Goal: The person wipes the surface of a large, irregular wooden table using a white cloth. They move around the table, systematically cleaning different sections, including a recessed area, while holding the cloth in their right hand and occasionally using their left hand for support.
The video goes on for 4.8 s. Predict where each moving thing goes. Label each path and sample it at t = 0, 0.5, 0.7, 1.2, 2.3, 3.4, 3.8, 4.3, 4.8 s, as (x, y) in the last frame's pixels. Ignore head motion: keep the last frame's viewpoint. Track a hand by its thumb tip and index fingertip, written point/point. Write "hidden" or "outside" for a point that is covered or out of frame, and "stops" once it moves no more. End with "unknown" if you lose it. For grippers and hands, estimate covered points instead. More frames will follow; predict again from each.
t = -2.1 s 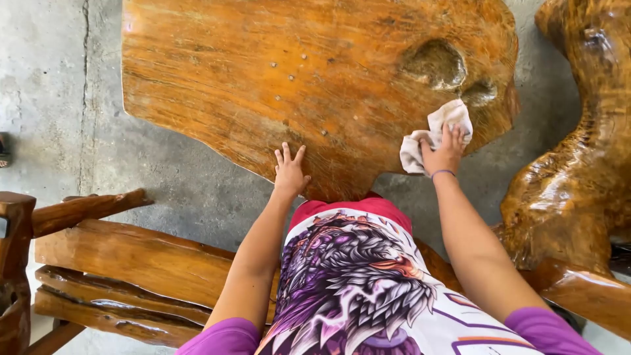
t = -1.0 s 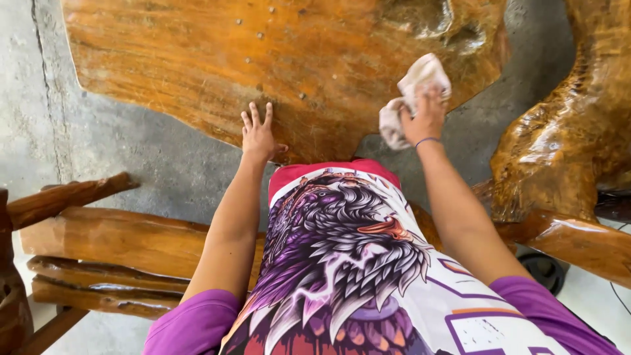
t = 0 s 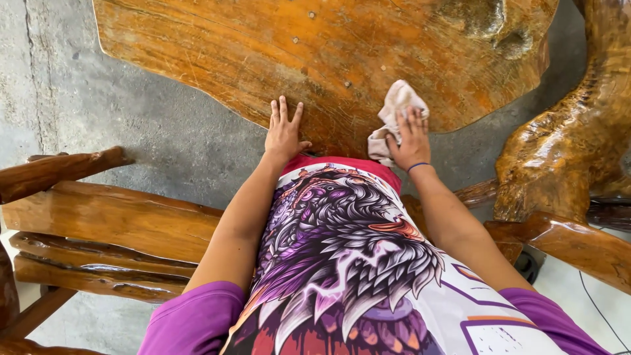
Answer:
white cloth: (397, 121) (385, 87) (337, 89) (336, 121) (325, 110) (362, 94) (255, 82) (282, 115) (371, 131)
left hand: (310, 147)/(300, 104) (274, 148)/(276, 111) (258, 149)/(262, 115) (255, 126)/(266, 93) (267, 132)/(261, 100) (233, 102)/(224, 59) (204, 97)/(182, 54) (201, 94)/(175, 48) (206, 95)/(171, 47)
right hand: (386, 136)/(397, 109) (373, 94)/(394, 71) (327, 102)/(339, 73) (326, 136)/(335, 107) (318, 126)/(319, 96) (350, 98)/(371, 80) (250, 98)/(249, 65) (282, 143)/(274, 117) (360, 139)/(382, 122)

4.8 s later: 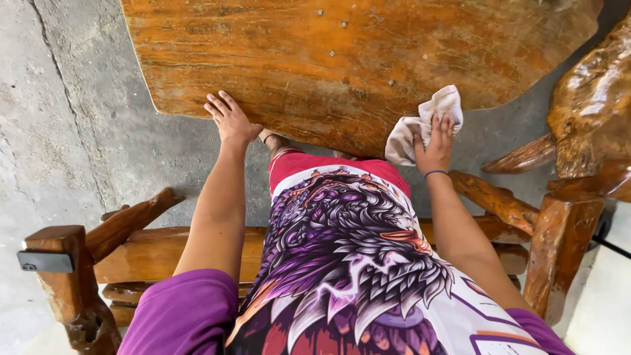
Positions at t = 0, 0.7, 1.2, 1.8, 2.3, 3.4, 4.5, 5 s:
white cloth: (425, 124) (357, 80) (339, 119) (426, 102) (311, 88) (332, 59) (294, 110) (300, 46)
left hand: (259, 129)/(220, 93) (253, 129)/(233, 100) (223, 119)/(220, 93) (224, 126)/(215, 92) (231, 130)/(219, 104) (193, 108)/(196, 80) (154, 69)/(173, 51) (163, 84)/(175, 54)
right hand: (415, 135)/(436, 112) (349, 96)/(364, 67) (331, 136)/(346, 109) (416, 95)/(442, 96) (311, 108)/(305, 76) (326, 67)/(341, 44) (283, 121)/(308, 96) (289, 60)/(312, 32)

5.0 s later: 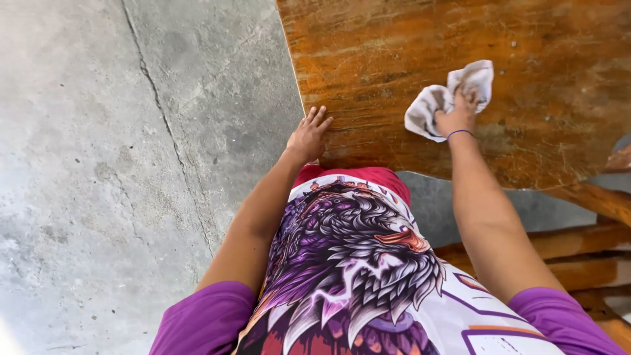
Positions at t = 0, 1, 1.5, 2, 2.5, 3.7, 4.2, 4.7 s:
white cloth: (450, 99) (405, 142) (442, 133) (364, 93) (336, 127) (391, 91) (342, 129) (384, 132)
left hand: (322, 148)/(331, 120) (323, 155)/(322, 133) (314, 134)/(315, 119) (295, 129)/(306, 121) (285, 119)/(308, 100) (292, 115)/(303, 103) (309, 54)/(325, 51) (277, 17)/(309, 2)
right hand: (439, 112)/(460, 84) (389, 160)/(404, 135) (425, 132)/(456, 123) (347, 106)/(370, 82) (315, 139)/(341, 118) (376, 104)/(400, 79) (322, 140)/(348, 124) (374, 122)/(404, 131)

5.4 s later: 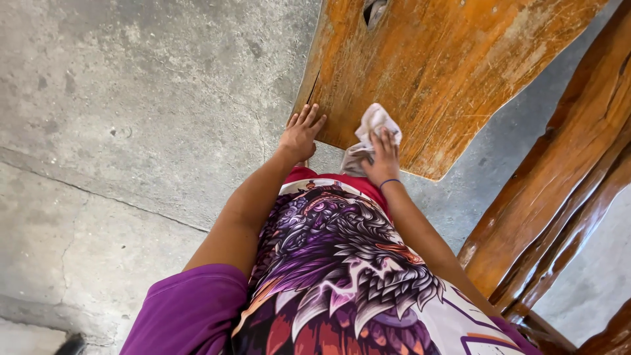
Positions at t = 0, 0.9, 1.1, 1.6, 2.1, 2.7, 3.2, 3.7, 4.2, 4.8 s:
white cloth: (372, 139) (450, 126) (453, 122) (446, 119) (369, 84) (328, 106) (346, 138) (379, 142) (372, 130) (322, 93)
left hand: (312, 146)/(325, 118) (318, 144)/(328, 117) (319, 142)/(326, 118) (318, 129)/(325, 109) (285, 96)/(294, 68) (271, 96)/(296, 85) (275, 116)/(297, 94) (280, 116)/(298, 93) (289, 80)/(311, 68) (291, 19)/(320, 21)
right hand: (363, 161)/(371, 131) (440, 121)/(463, 107) (441, 125)/(467, 107) (437, 118)/(464, 101) (358, 100)/(374, 69) (314, 122)/(333, 93) (331, 146)/(357, 132) (367, 144)/(395, 130) (359, 130)/(389, 123) (305, 97)/(335, 90)

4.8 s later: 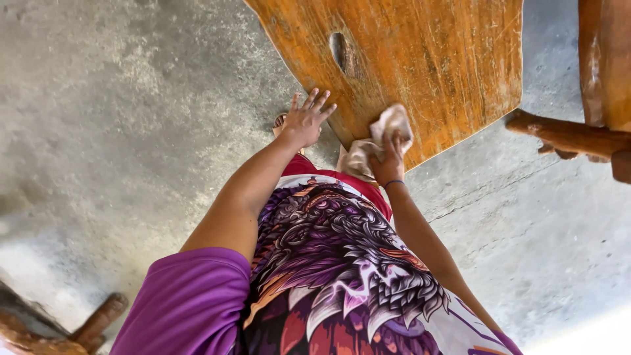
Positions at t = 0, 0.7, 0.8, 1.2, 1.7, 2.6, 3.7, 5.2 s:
white cloth: (378, 141) (392, 153) (392, 149) (375, 119) (387, 139) (385, 118) (378, 117) (387, 143)
left hand: (317, 130)/(333, 106) (276, 93)/(310, 74) (283, 101)/(308, 79) (292, 101)/(309, 80) (292, 104)/(304, 80) (284, 68)/(313, 60) (261, 45)/(291, 31) (286, 61)/(285, 21)
right hand: (370, 156)/(384, 129) (382, 157)/(410, 147) (376, 151)/(403, 138) (363, 134)/(380, 107) (376, 154)/(393, 128) (371, 119)/(401, 111) (366, 110)/(386, 114) (373, 160)/(395, 139)

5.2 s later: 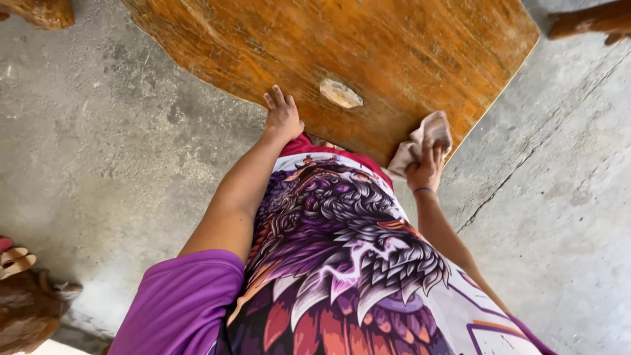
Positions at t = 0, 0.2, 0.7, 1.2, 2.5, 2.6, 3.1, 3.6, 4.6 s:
white cloth: (422, 144) (430, 139) (393, 96) (283, 66) (351, 88) (345, 83) (397, 115) (445, 95) (342, 104)
left hand: (300, 125)/(285, 96) (295, 122)/(293, 89) (252, 94)/(254, 60) (234, 97)/(245, 68) (189, 123)/(168, 67) (232, 129)/(225, 80) (391, 147)/(439, 123) (288, 65)/(297, 30) (231, 72)/(233, 29)
right hand: (416, 165)/(427, 137) (420, 156)/(440, 130) (377, 113)/(400, 88) (275, 93)/(275, 56) (346, 95)/(349, 80) (339, 89)/(335, 75) (397, 121)/(395, 109) (430, 89)/(456, 89) (321, 118)/(345, 97)

